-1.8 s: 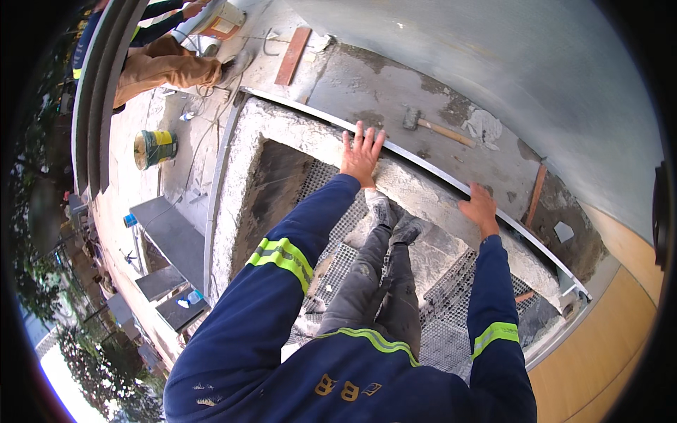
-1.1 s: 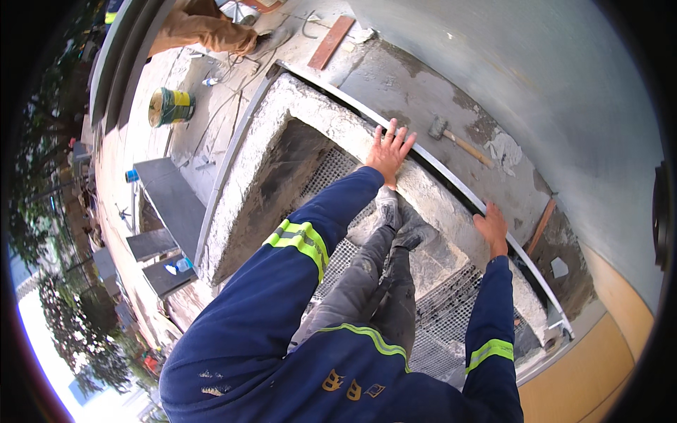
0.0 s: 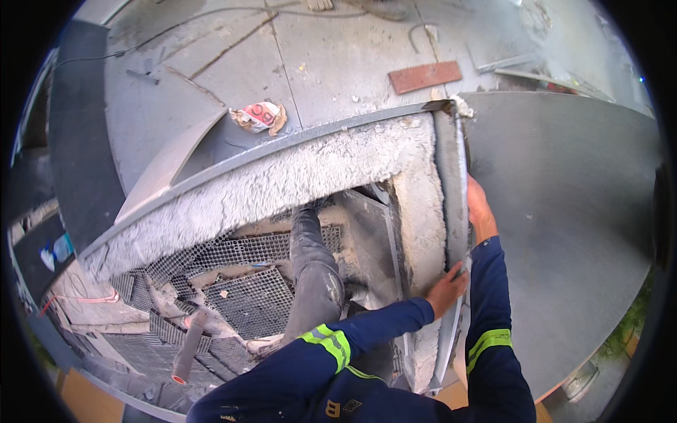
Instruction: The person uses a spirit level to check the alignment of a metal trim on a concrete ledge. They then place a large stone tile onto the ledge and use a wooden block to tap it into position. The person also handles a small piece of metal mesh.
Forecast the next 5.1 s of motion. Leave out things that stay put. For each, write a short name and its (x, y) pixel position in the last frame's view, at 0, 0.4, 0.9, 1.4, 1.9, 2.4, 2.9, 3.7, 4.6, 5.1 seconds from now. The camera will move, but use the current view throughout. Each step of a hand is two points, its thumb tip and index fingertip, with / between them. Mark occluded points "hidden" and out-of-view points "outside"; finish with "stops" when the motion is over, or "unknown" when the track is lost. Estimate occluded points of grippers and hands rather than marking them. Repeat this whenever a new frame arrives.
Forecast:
large dark granite slab: (457, 227) (440, 208) (415, 203) (399, 218) (403, 197) (405, 193) (406, 192) (410, 194) (429, 177) (432, 170)
left hand: (454, 296)/(465, 284) (449, 289)/(454, 294) (449, 294)/(452, 293) (449, 275)/(459, 278) (441, 288)/(445, 300) unknown
right hand: (463, 176)/(451, 175) (452, 188)/(439, 183) (446, 177)/(434, 170) (423, 103)/(426, 111) (405, 107)/(408, 115) (403, 111)/(404, 119) (406, 109)/(408, 118) (402, 111)/(400, 115) (407, 132)/(395, 129) (418, 135)/(406, 130)

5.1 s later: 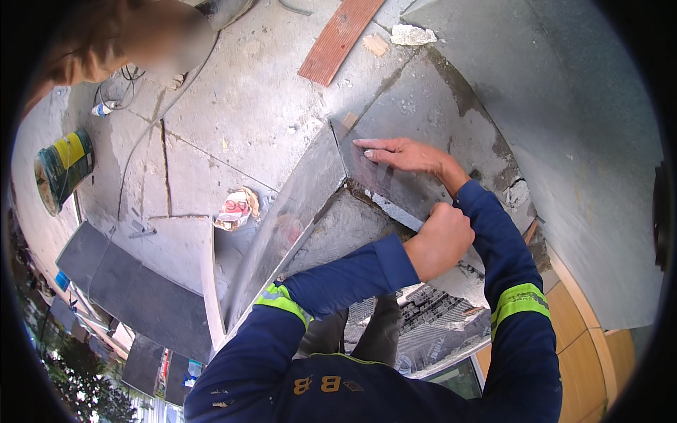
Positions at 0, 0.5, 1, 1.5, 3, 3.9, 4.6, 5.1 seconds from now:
wide reddish wooden plank: (338, 38) (338, 38) (338, 38) (338, 38) (338, 38) (338, 38) (347, 27) (408, 87)
large dark granite slab: (407, 190) (401, 193) (408, 185) (454, 243) (404, 197) (403, 187) (397, 201) (408, 208)
left hand: (449, 243)/(448, 243) (448, 241)/(445, 242) (446, 237)/(449, 233) (433, 247)/(439, 226) (439, 251)/(441, 233) (443, 271)/(452, 244) (337, 61)/(336, 19) (387, 121)/(374, 70)
right hand: (369, 156)/(356, 146) (415, 192)/(404, 179) (436, 214)/(423, 194) (425, 209)/(414, 195) (431, 209)/(419, 200) (422, 197)/(416, 188) (418, 197)/(410, 187) (415, 196)/(408, 185)

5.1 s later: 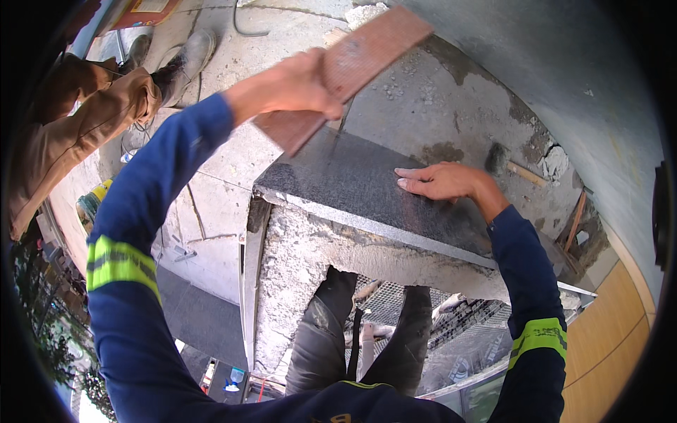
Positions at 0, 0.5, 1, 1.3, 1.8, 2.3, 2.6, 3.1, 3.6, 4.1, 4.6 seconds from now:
wide reddish wooden plank: (351, 70) (361, 70) (360, 73) (344, 65) (292, 44) (372, 149) (387, 151) (393, 126) (541, 224) (506, 352) (515, 322)
large dark granite slab: (402, 201) (396, 206) (399, 205) (397, 205) (434, 225) (429, 212) (414, 205) (429, 208) (453, 186) (473, 161) (512, 215)
left hand: (334, 113)/(321, 66) (365, 102)/(335, 67) (364, 107)/(331, 73) (344, 100)/(310, 68) (287, 74)/(276, 59) (398, 154)/(346, 147) (411, 175)/(390, 156) (390, 126)/(356, 136) (395, 138)/(360, 143) (398, 130)/(385, 122) (486, 207)/(456, 183)
right hand: (401, 186)/(402, 175) (399, 186)/(400, 175) (398, 189)/(402, 175) (398, 187)/(400, 174) (391, 185)/(389, 167) (410, 190)/(416, 177) (414, 192)/(413, 180) (422, 126)/(404, 129) (591, 263)/(588, 245) (509, 362)/(510, 345) (526, 319)/(521, 318)

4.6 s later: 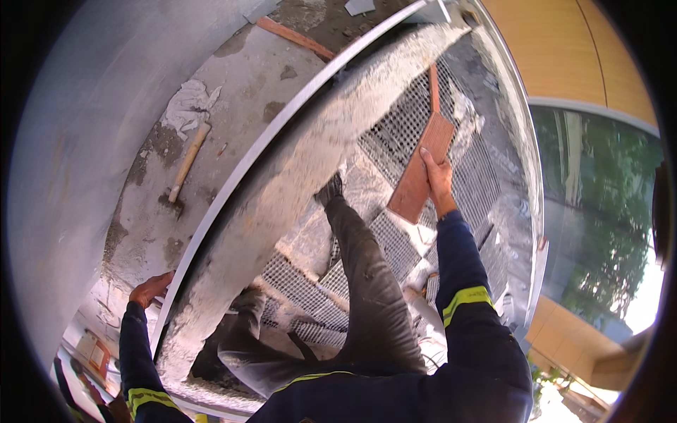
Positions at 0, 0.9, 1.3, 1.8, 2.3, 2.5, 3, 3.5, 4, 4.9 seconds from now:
wide reddish wooden plank: (421, 169) (405, 127) (405, 127) (405, 127) (405, 127) (405, 127) (405, 127) (405, 127) (405, 127) hidden
narrow reddish wooden stick: (434, 89) (434, 89) (434, 89) (434, 89) (434, 89) (434, 89) (434, 89) (430, 95) (366, 48) (173, 209)
small grey tile offcut: (360, 6) (360, 6) (363, 8) (364, 7) outside outside (249, 90) (252, 115) (250, 100) (136, 336)
large dark granite slab: (243, 169) (319, 117) (330, 135) (311, 171) (298, 151) (298, 135) (304, 113) (284, 109) (266, 154) (194, 278)
left hand: (171, 272)/(173, 273) (248, 162)/(242, 165) (251, 171)/(242, 170) (258, 160)/(245, 167) (259, 153)/(254, 154) (266, 133)/(264, 128) (217, 114)/(233, 109) (235, 112)/(247, 115) (248, 106)/(261, 100) (130, 335)/(140, 333)
right hand: (423, 149)/(429, 148) outside (346, 8)/(350, 5) (349, 7)/(352, 6) outside outside (270, 110)/(256, 102) (422, 114)/(432, 106) (381, 90)/(373, 77) (189, 228)/(193, 195)

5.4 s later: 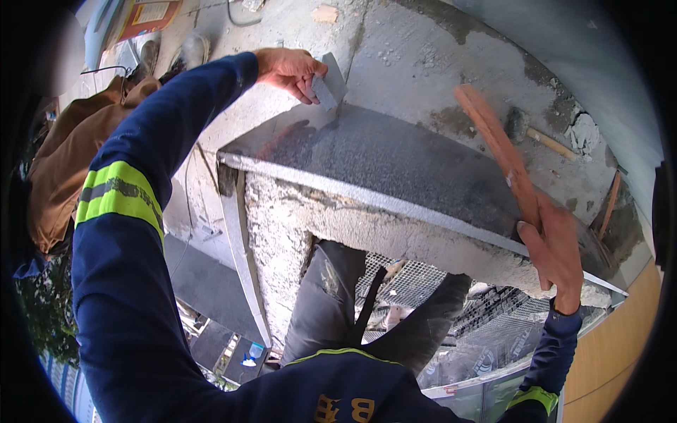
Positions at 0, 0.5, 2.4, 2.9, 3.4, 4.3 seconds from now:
narrow reddish wooden stick: (515, 174) (471, 159) (363, 39) (500, 167) (525, 170) (528, 180)
small grey tile offcut: (329, 81) outside outside outside outside outside
large dark granite slab: (423, 174) (423, 172) (452, 179) stops
left hand: (329, 71)/(324, 87) outside outside outside outside outside
right hand: (525, 228)/(536, 216) (492, 206)/(508, 193) (347, 53)/(368, 60) (513, 225)/(525, 222) (518, 245)/(525, 239) (517, 244)/(523, 228)

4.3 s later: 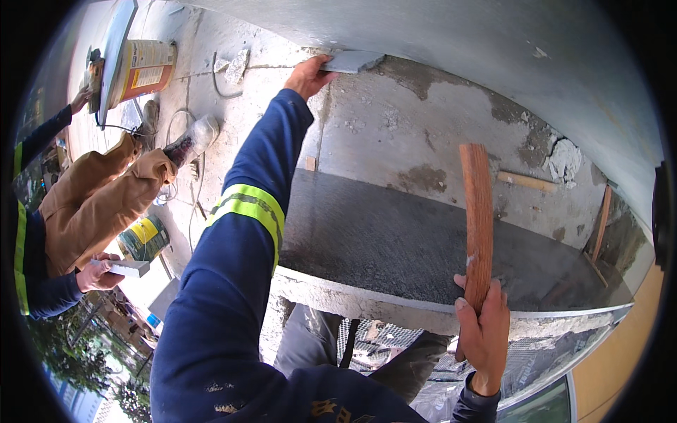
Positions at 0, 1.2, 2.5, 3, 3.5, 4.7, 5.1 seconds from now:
narrow reddish wooden stick: (478, 241) (471, 240) (478, 240) (478, 242) (473, 238) (470, 393) (423, 399)
small grey tile offcut: (352, 61) (348, 49) (342, 49) (338, 50) (353, 49) hidden hidden
large dark granite slab: (418, 243) (418, 243) (418, 243) (418, 243) (418, 243) (589, 256) (594, 261)
left hand: (328, 56)/(330, 59) (346, 44)/(324, 52) (368, 49)/(298, 47) (371, 57)/(303, 57) (305, 102)/(321, 76) (574, 270)/(560, 232) (578, 270)/(571, 226)
right hand: (462, 305)/(473, 288) (455, 305)/(472, 300) (456, 302)/(476, 270) (455, 300)/(475, 271) (456, 306)/(471, 288) (451, 412)/(452, 404) (414, 410)/(406, 404)

